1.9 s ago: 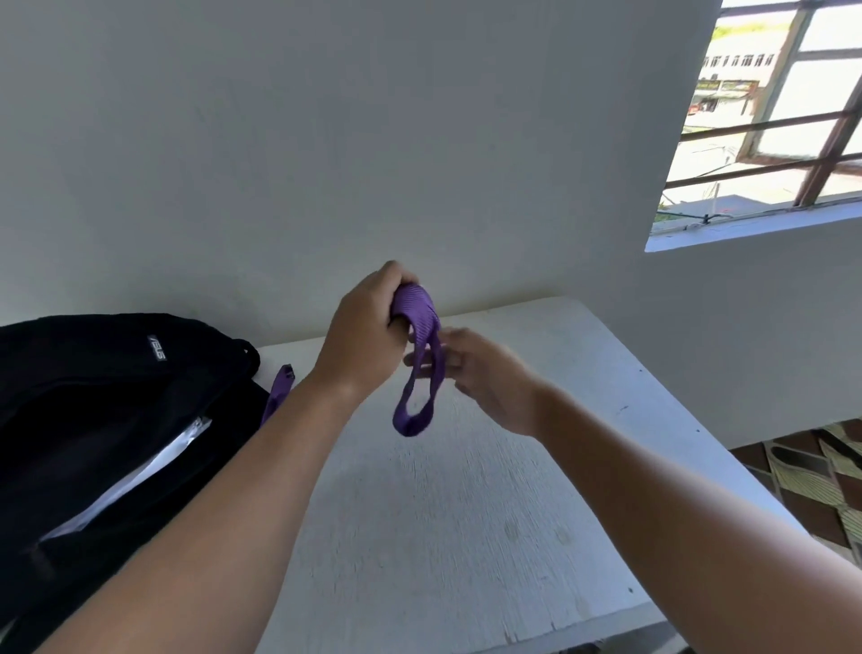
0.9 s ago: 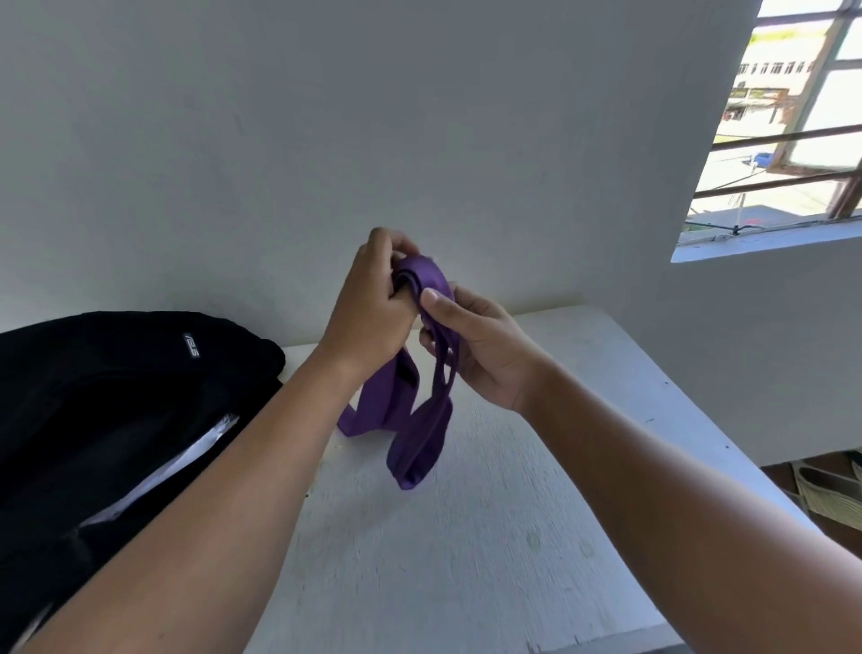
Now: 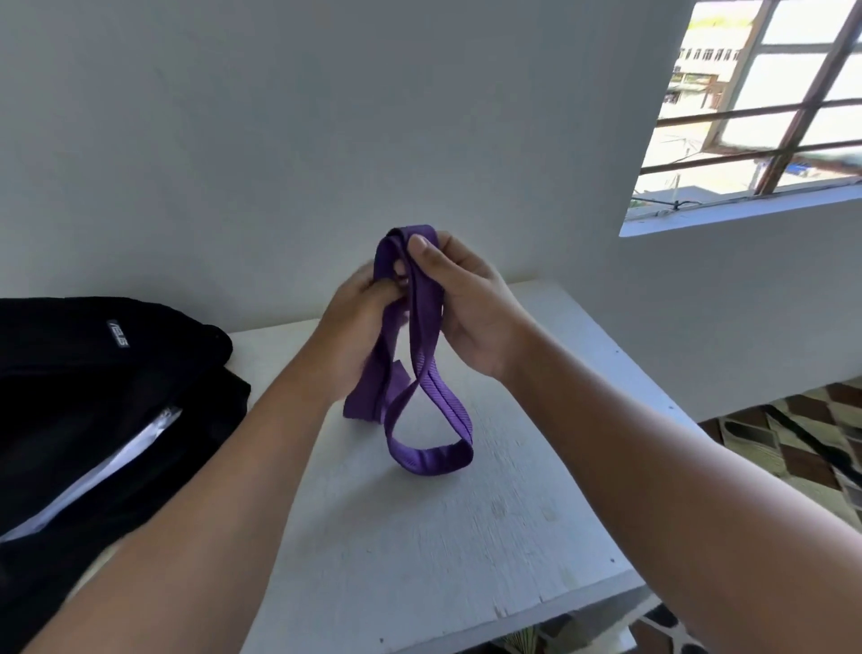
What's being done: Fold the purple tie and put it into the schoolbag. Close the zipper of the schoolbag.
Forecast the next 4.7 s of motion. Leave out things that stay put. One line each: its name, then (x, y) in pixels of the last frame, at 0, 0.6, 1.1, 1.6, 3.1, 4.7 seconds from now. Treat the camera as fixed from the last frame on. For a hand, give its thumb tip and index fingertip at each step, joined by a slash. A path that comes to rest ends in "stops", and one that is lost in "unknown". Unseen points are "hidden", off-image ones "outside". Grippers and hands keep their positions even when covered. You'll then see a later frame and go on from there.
purple tie: (422, 337) (408, 293) (409, 339) (364, 302) (235, 367) outside
black schoolbag: (88, 418) (88, 418) (88, 418) (88, 418) (88, 418) outside
left hand: (406, 286)/(420, 276) (412, 232)/(432, 210) (431, 330)/(435, 317) (346, 294)/(341, 292) (204, 307)/(231, 305) outside
right hand: (414, 249)/(402, 254) (391, 182)/(375, 187) (394, 224)/(399, 196) (468, 272)/(443, 281) (214, 340)/(213, 343) outside/(12, 409)

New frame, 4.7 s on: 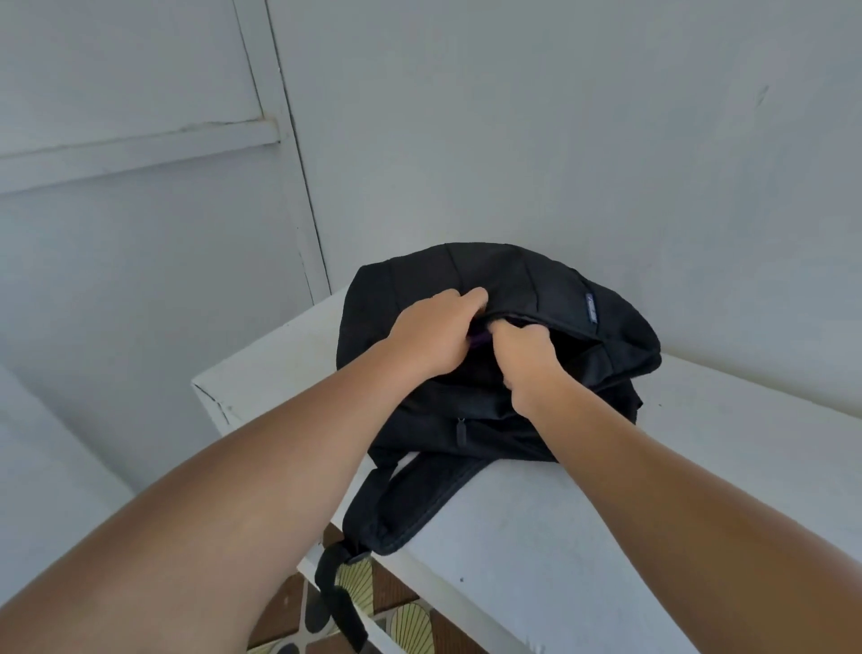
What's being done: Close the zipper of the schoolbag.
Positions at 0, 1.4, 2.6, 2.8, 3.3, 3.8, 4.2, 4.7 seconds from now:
black schoolbag: (498, 310) (512, 347) (502, 350) (497, 342) (474, 357) (488, 368) (489, 369) (495, 388)
left hand: (475, 331)/(471, 319) (455, 368)/(441, 370) (422, 424)/(427, 411) (420, 422)/(421, 405) (378, 418)/(395, 390) (487, 472)/(499, 449) (492, 502)/(489, 503) (464, 510)/(460, 500)
right hand: (497, 321)/(509, 329) (566, 365)/(568, 379) (519, 424)/(529, 439) (597, 419)/(604, 432) (476, 462)/(485, 478) (578, 464)/(588, 476) (522, 500)/(539, 516) (560, 449)/(578, 463)

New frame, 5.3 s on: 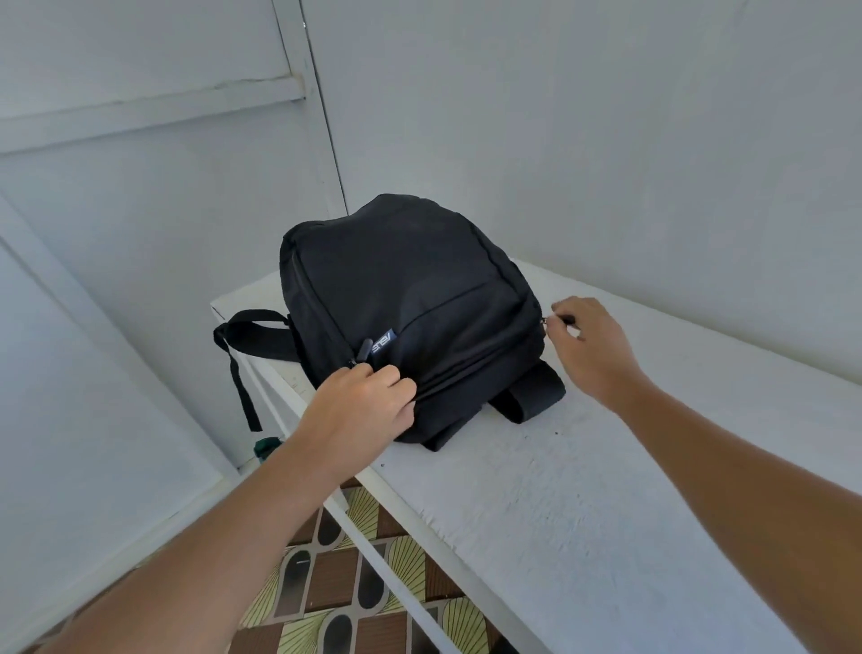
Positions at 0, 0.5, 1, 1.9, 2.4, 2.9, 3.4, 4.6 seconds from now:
black schoolbag: (408, 303) (374, 311) (371, 314) (375, 317) (378, 329) (471, 346) (538, 365) (506, 368)
left hand: (398, 402)/(386, 411) (462, 403)/(449, 386) (440, 383)/(436, 369) (457, 345)/(435, 355) (303, 346)/(303, 367) (442, 393)/(436, 417) (565, 441)/(512, 478) (578, 257)/(570, 243)
right hand: (555, 320)/(554, 330) (457, 395)/(456, 406) (500, 342)/(498, 353) (487, 259)/(496, 274) (473, 312)/(492, 326) (583, 307)/(577, 312) (670, 326)/(664, 328) (617, 419)/(625, 551)

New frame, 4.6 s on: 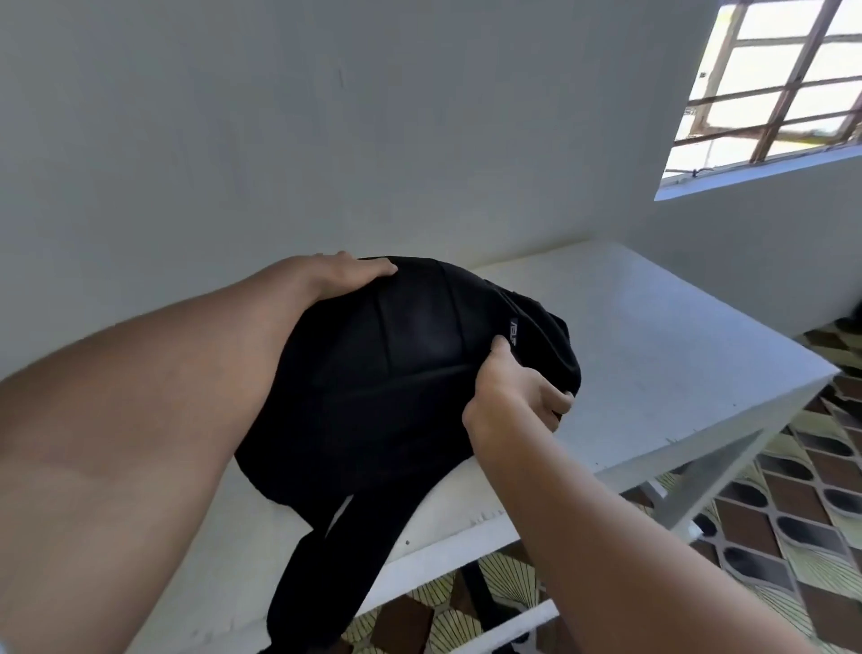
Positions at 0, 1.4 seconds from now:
black schoolbag: (404, 378) (378, 220)
left hand: (399, 262)/(353, 265) (353, 255)/(324, 266)
right hand: (505, 335)/(557, 397) (433, 143)/(437, 131)

